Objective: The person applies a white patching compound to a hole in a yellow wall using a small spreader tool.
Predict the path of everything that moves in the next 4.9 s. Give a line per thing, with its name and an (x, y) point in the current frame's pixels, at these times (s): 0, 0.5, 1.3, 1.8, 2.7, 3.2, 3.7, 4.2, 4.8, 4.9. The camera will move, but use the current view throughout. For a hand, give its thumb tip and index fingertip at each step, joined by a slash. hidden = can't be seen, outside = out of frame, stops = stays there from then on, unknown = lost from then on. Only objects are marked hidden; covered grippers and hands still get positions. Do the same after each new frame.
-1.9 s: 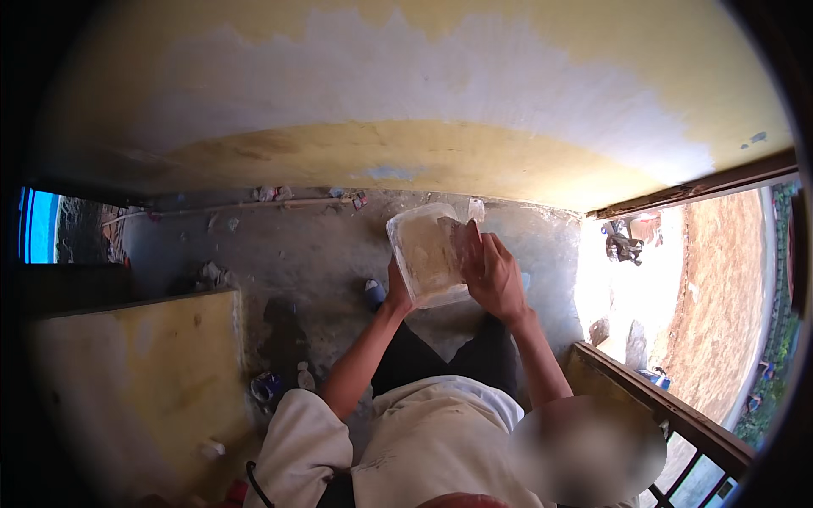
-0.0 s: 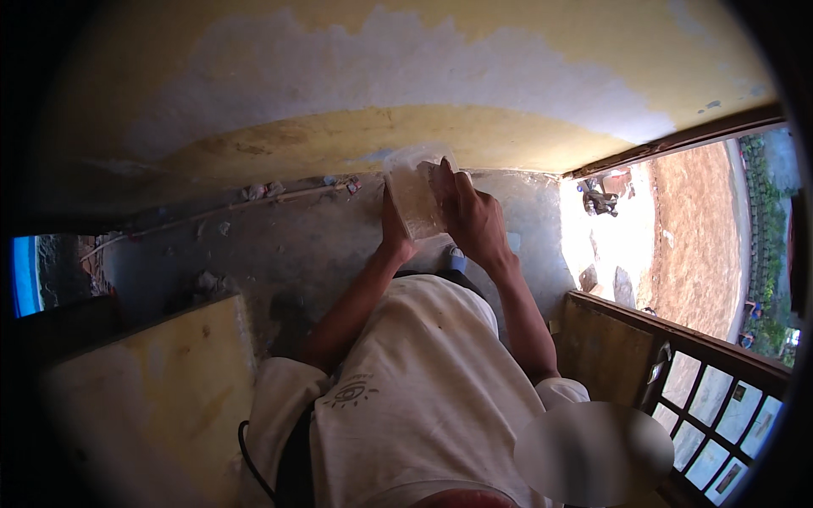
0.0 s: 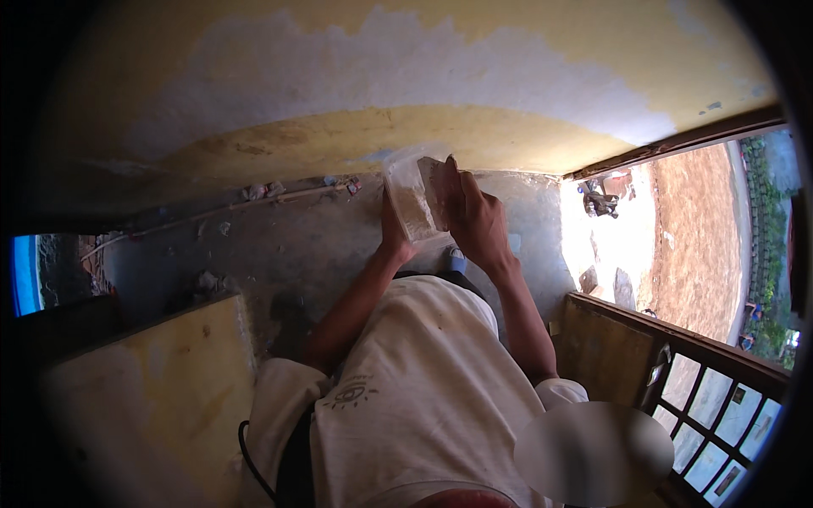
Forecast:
clear plastic tub of white compound: (417, 194) (432, 185) stops
red plastic spreader: (440, 188) (444, 181) (457, 175) (449, 180) (450, 175) (448, 174) (447, 172) (442, 171) (451, 178) (444, 179)

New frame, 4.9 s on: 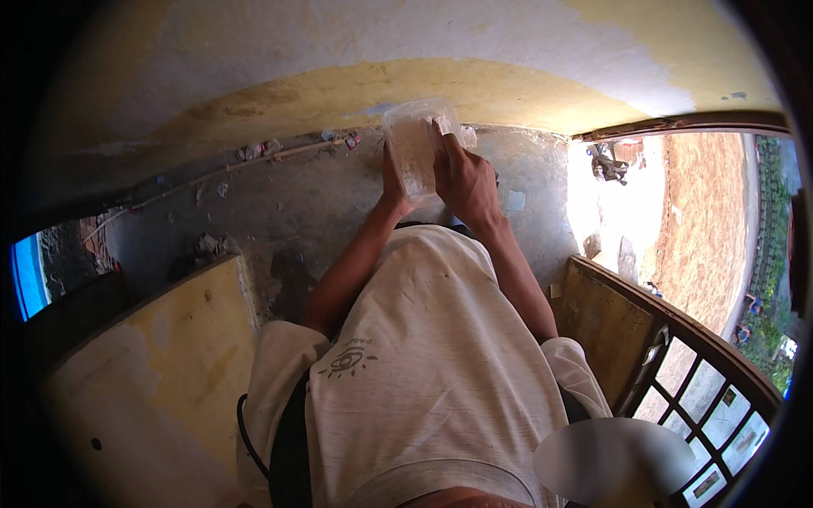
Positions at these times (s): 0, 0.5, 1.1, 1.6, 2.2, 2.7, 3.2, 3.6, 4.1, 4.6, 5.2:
clear plastic tub of white compound: (420, 147) (424, 145) (428, 146) (424, 145) (425, 144) (417, 149) (378, 174) (367, 187) (368, 188) (368, 192) (368, 175)
red plastic spreader: (437, 140) (432, 139) (419, 150) (428, 143) (444, 129) (449, 136) (406, 158) (387, 172) (385, 175) (386, 180) (389, 161)
small clear plastic cup: hidden hidden hidden hidden hidden hidden hidden (412, 170) (412, 170) (425, 169) (427, 144)
left hand: (391, 136)/(425, 125) (393, 132)/(427, 125) (394, 135)/(424, 129) (392, 132)/(421, 123) (394, 127)/(426, 121) (392, 134)/(424, 123) (353, 173)/(370, 162) (350, 185)/(363, 175) (354, 189)/(365, 180) (351, 191)/(363, 183) (350, 174)/(365, 161)
right hand: (443, 158)/(443, 139) (439, 148)/(439, 140) (428, 158)/(425, 147) (441, 154)/(438, 140) (449, 147)/(446, 134) (447, 145)/(457, 134) (465, 159)/(459, 160) (448, 184)/(450, 187) (424, 175)/(425, 165) (428, 168)/(426, 164) (442, 146)/(441, 141)

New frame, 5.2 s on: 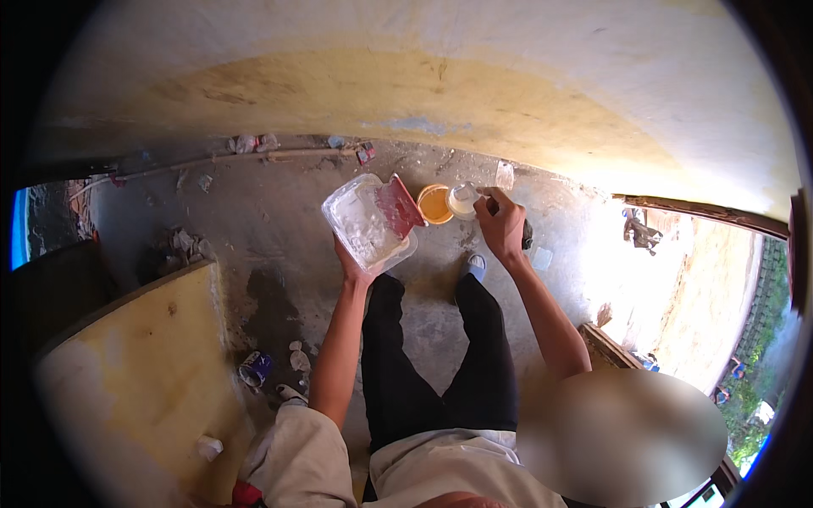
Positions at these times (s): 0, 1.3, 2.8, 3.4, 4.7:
clear plastic tub of white compound: (367, 225) (395, 308) (352, 319) (360, 314) (360, 237)
red plastic spreader: (400, 207) (493, 227) (472, 257) (484, 248) (387, 219)
small clear plastic cup: (464, 199) (452, 504) outside (403, 507) (439, 228)
left hand: (341, 219)/(366, 200) (286, 295)/(402, 216) (238, 322)/(357, 213) (263, 300)/(370, 217) (333, 238)/(356, 221)
right hand: (483, 202)/(483, 193) (538, 430)/(583, 423) (443, 465)/outside (461, 461)/outside (447, 229)/(448, 219)

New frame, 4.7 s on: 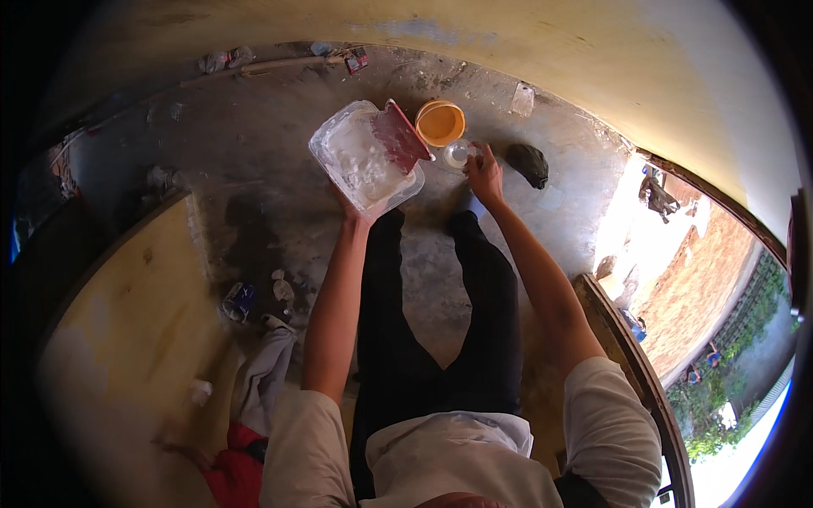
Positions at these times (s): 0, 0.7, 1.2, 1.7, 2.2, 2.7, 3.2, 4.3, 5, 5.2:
clear plastic tub of white compound: (365, 159) (359, 157) (375, 170) (489, 259) (546, 279) (448, 222) (318, 260) (295, 241) (291, 260) (302, 246)
red plastic spreader: (401, 137) (389, 142) (432, 154) (660, 364) (654, 481) outside outside outside outside (306, 497)
small clear plastic cup: (461, 155) (451, 122) hidden hidden hidden hidden hidden hidden hidden hidden
left hand: (329, 159)/(361, 137) (334, 157)/(358, 142) (332, 161)/(372, 134) (393, 250)/(489, 175) (444, 236)/(604, 179) (311, 166)/(502, 142) (157, 184)/(374, 88) (134, 167)/(349, 56) (146, 198)/(340, 106) (163, 194)/(342, 110)
right hand: (470, 157)/(472, 145) (457, 136)/(464, 128) (467, 165)/(466, 136) (639, 390)/(678, 346) (633, 487)/(726, 434) outside outside outside outside (341, 500)/outside

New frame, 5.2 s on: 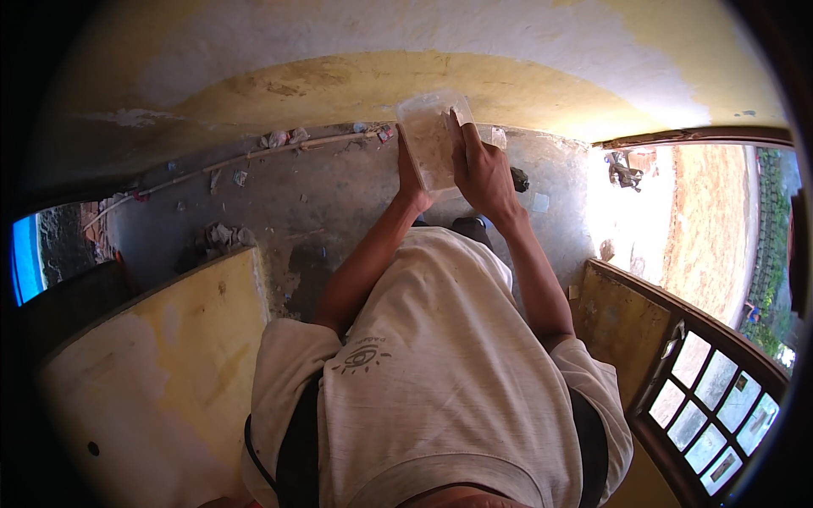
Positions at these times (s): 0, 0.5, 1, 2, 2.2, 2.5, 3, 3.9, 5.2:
red plastic spreader: (455, 132) (458, 132) (458, 134) (438, 140) (449, 132) (436, 140) (465, 133) (467, 132) (472, 137)
right hand: (459, 145)/(463, 130) (463, 146)/(466, 129) (461, 150)/(468, 138) (442, 154)/(447, 132) (449, 151)/(456, 133) (438, 156)/(446, 139) (469, 146)/(472, 121) (469, 147)/(472, 123) (471, 147)/(476, 139)

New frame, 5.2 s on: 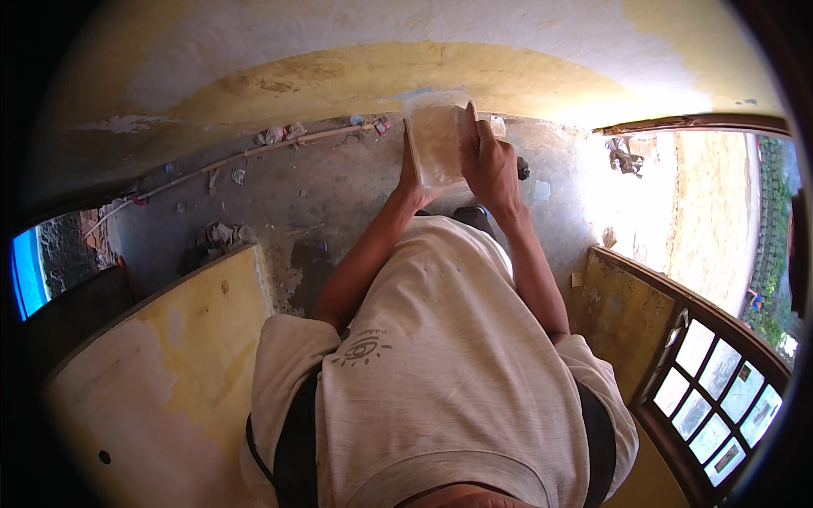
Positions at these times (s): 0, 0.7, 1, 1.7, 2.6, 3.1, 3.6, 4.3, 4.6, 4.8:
right hand: (468, 139)/(472, 131) (460, 142)/(459, 110) (464, 141)/(465, 131) (473, 142)/(473, 136) (460, 147)/(459, 129) (468, 139)/(472, 136) (463, 151)/(465, 136) (469, 131)/(477, 127) (465, 131)/(471, 128) (463, 133)/(468, 128)

